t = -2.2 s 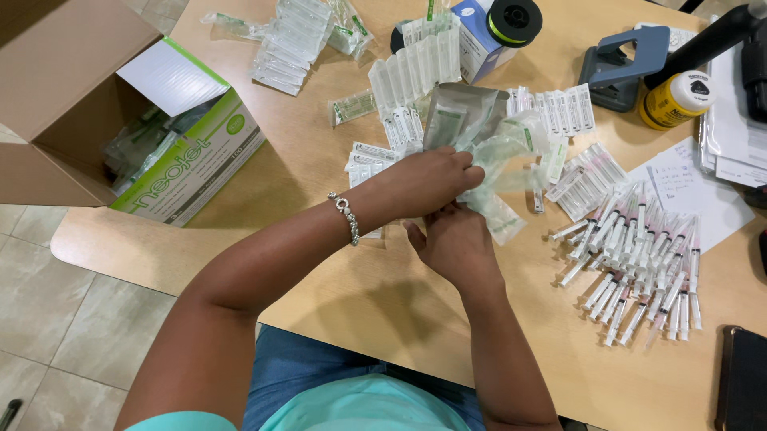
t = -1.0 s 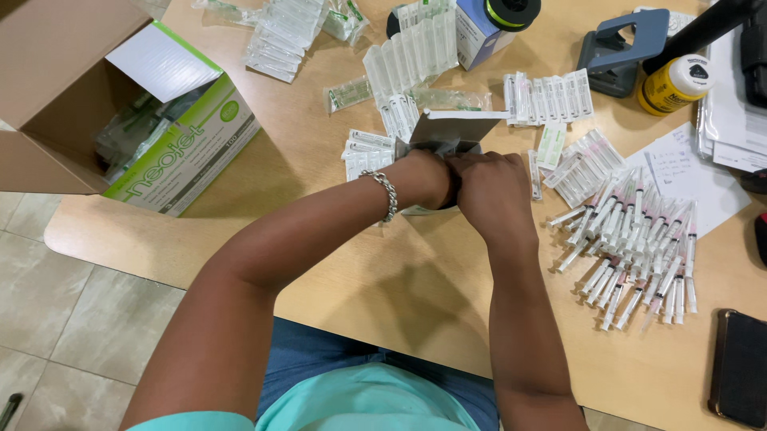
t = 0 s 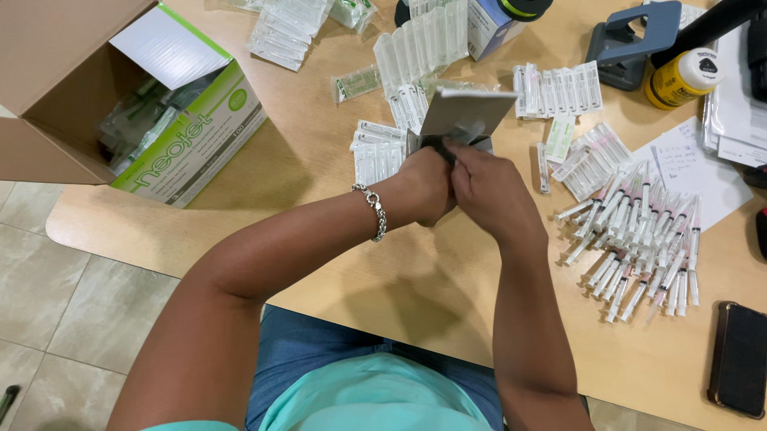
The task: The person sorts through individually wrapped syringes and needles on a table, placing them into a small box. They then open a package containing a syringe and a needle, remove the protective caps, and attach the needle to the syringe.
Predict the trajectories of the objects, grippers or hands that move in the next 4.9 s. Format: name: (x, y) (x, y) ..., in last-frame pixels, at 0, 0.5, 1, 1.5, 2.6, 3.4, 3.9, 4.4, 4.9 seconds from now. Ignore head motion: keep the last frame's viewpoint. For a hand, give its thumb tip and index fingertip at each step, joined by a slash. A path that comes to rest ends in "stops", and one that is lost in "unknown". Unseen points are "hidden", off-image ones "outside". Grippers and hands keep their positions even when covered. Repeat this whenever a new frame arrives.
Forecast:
small white cardboard box: (461, 138) (458, 148) (458, 148) (460, 153) (462, 158) (459, 143) (454, 160) stops
bunch of clear and green syringe wrappers: (446, 141) (431, 154) hidden hidden (456, 157) hidden hidden hidden hidden
left hand: (446, 199)/(438, 191) (408, 203)/(419, 196) (427, 216)/(418, 197) (429, 192)/(424, 202) (424, 225)/(438, 187) (431, 197)/(438, 189) (377, 59)/(367, 33) (351, 20)/(342, 21) outside
right hand: (456, 162)/(444, 145) (437, 168)/(443, 177) (450, 170)/(442, 153) (465, 181)/(464, 181) (467, 192)/(481, 161) (446, 161)/(432, 154) (461, 185)/(458, 186) (455, 166)/(448, 184) (453, 167)/(455, 181)

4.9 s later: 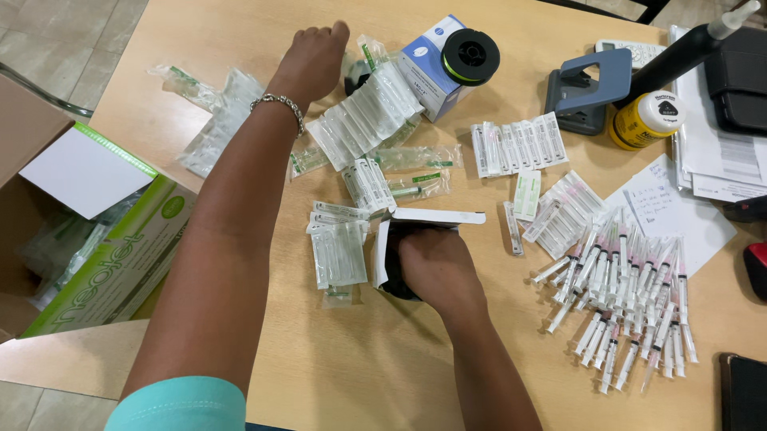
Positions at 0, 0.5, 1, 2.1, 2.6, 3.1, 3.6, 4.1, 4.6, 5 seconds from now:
small white cardboard box: (413, 249) (423, 245) (422, 247) (432, 264) (450, 279) (454, 287) (454, 288) (451, 290) stops
bunch of clear and green syringe wrappers: (369, 53) (388, 57) (360, 39) (333, 70) (336, 147) (304, 139) (405, 144) (364, 99) (423, 154) (420, 127)
short strip of white needle wrappers: (368, 186) (368, 186) (368, 186) (368, 186) (368, 186) (368, 186) (368, 186) (374, 194) (349, 171) (354, 172)
left hand: (317, 57)/(338, 42) (363, 82)/(363, 69) (366, 53)/(363, 40) (333, 45)/(328, 57) (322, 156)/(325, 143) (309, 128)/(308, 139) (400, 154)/(397, 148) (381, 95)/(375, 91) (430, 179)/(416, 162) (432, 149)/(427, 116)
right hand: (413, 253)/(417, 267) (413, 249)/(417, 255) (412, 241)/(412, 263) (434, 239)/(422, 237) (463, 262)/(461, 270) (455, 269)/(455, 277) (457, 277)/(460, 290) (466, 293)/(460, 292) (470, 295)/(465, 300) (460, 278)/(464, 293)

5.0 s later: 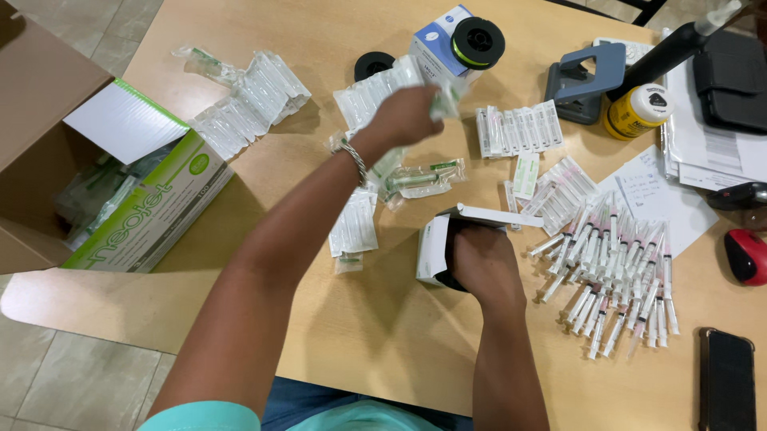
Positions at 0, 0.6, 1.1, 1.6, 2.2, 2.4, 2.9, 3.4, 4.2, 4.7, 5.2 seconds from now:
small white cardboard box: (458, 245) (452, 249) (454, 251) (448, 250) (444, 339) (444, 339) (444, 339) (457, 265) (463, 263) (467, 238) (462, 242)
bunch of clear and green syringe wrappers: (431, 108) (334, 139) (332, 138) (291, 130) (492, 211) (510, 276) (488, 267) (475, 250) (457, 226) (453, 234) (450, 242)
short strip of white needle wrappers: (367, 148) (375, 151) (386, 154) stops
left hand: (442, 127)/(438, 97) (356, 165)/(336, 138) (338, 152)/(330, 131) (317, 120)/(310, 125) (498, 217)/(508, 237) (524, 242)/(519, 286) (529, 259)/(502, 249) (441, 254)/(424, 210) (421, 228)/(438, 201) (421, 238)/(435, 202) (420, 236)/(431, 198)
right hand: (464, 247)/(467, 262) (467, 251)/(467, 259) (466, 251)/(466, 258) (463, 249)/(455, 251) (479, 274)/(510, 254) (505, 273)/(518, 268) (490, 251)/(487, 257) (452, 233)/(458, 246) (455, 273)/(442, 248) (437, 231)/(448, 226) (447, 236)/(443, 230)

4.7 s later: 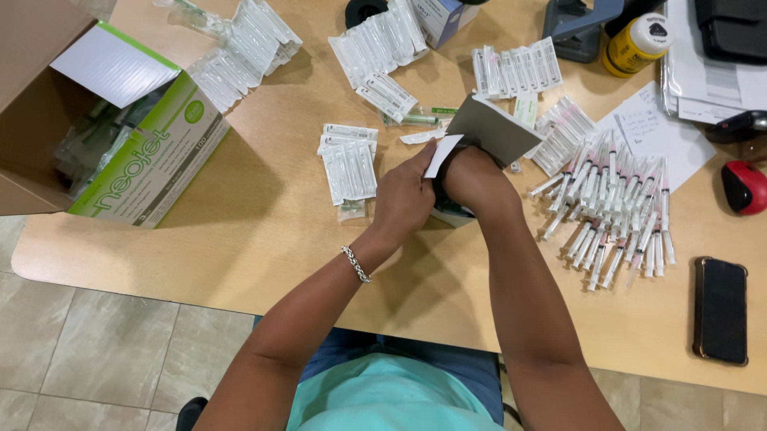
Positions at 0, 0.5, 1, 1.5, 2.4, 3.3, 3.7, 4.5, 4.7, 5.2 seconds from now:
bunch of clear and green syringe wrappers: (456, 167) (452, 175) (448, 181) (437, 182) (435, 182) (442, 180) (449, 178) stops
long strip of clear needle wrappers: (246, 55) (246, 55) (246, 55) (246, 55) (260, 60) (378, 172) (375, 193) (398, 206) (400, 219) (398, 228)
left hand: (423, 177)/(436, 141) (422, 176)/(431, 137) (426, 171)/(431, 138) (399, 123)/(390, 110) (305, 72)/(271, 49) (397, 168)/(409, 127) (397, 172)/(424, 163) (402, 198)/(408, 195) (395, 208)/(403, 196) (384, 230)/(404, 190)
right hand: (438, 172)/(449, 168) (449, 172)/(444, 167) (431, 220)/(451, 161) (425, 208)/(458, 201) (424, 207)/(454, 198) (424, 168)/(414, 148) (422, 194)/(428, 190) (398, 204)/(394, 193) (419, 215)/(431, 183) (408, 237)/(401, 228)

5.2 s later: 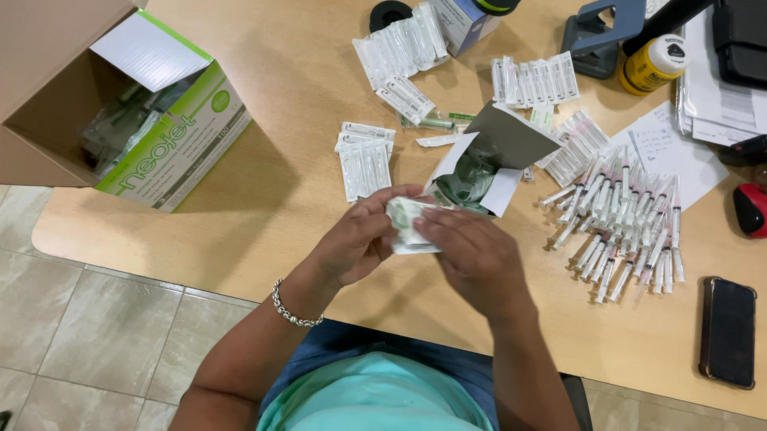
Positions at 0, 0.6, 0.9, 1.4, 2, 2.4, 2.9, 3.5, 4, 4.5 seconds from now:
small white cardboard box: (482, 164) (485, 144) (477, 141) (478, 141) (477, 147) (479, 148) (476, 163) (476, 163) (476, 163) (472, 156)
long strip of clear needle wrappers: (415, 224) (473, 145) (475, 153) (466, 159) (476, 161) (471, 156) (468, 171) (468, 171) (468, 171) hidden
wide strip of clear needle wrappers: (400, 44) (400, 44) (400, 44) (400, 44) (401, 42) outside (380, 250) (423, 246) (480, 219) (483, 141)
left hand: (398, 228)/(419, 190) (441, 161)/(444, 147) (434, 160)/(441, 149) (437, 162)/(442, 151) (378, 58)/(337, 47) outside (342, 237)/(403, 184) (426, 270)/(406, 219) (411, 258)/(394, 219) (484, 235)/(489, 209)
right hand: (422, 236)/(416, 226) (457, 168)/(459, 154) (433, 211)/(448, 174) (433, 197)/(454, 191) (423, 188)/(454, 179) (422, 188)/(453, 180) (401, 258)/(382, 217) (415, 260)/(420, 237) (478, 227)/(491, 220) (479, 157)/(490, 156)

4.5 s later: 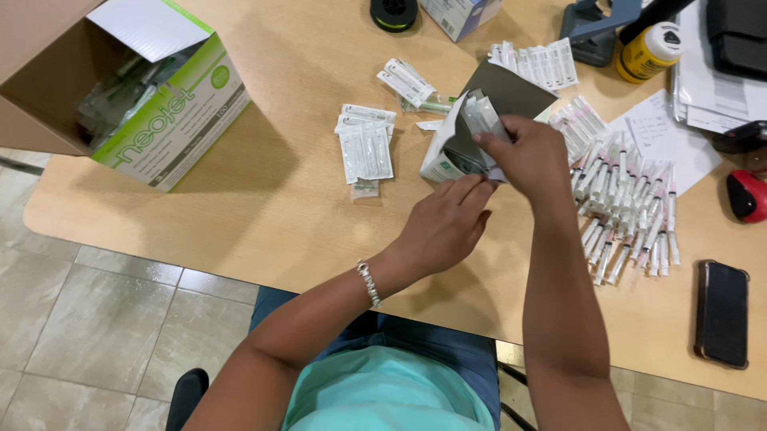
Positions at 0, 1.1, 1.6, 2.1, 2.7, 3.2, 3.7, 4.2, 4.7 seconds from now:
wide strip of clear needle wrappers: (484, 122) hidden (462, 141) (484, 137) (484, 137) (484, 137) hidden hidden hidden
stack of white printed needle wrappers: (366, 145) (366, 145) (375, 145) (368, 148) (384, 165) (410, 184) (487, 143) (467, 135) (476, 145)
left hand: (487, 213)/(492, 186) (483, 206)/(479, 202) (379, 195)/(390, 123) (364, 167)/(361, 147) (380, 167)/(376, 161) (403, 170)/(423, 174) (453, 190)/(445, 135) (448, 182)/(455, 170) (458, 189)/(469, 145)
right hand: (481, 138)/(491, 138) (452, 148)/(466, 145) (463, 166)/(476, 145) (481, 163)/(498, 139) (402, 221)/(404, 205) (401, 213)/(405, 202) (498, 160)/(504, 155) (480, 170)/(466, 177) (486, 163)/(488, 147)

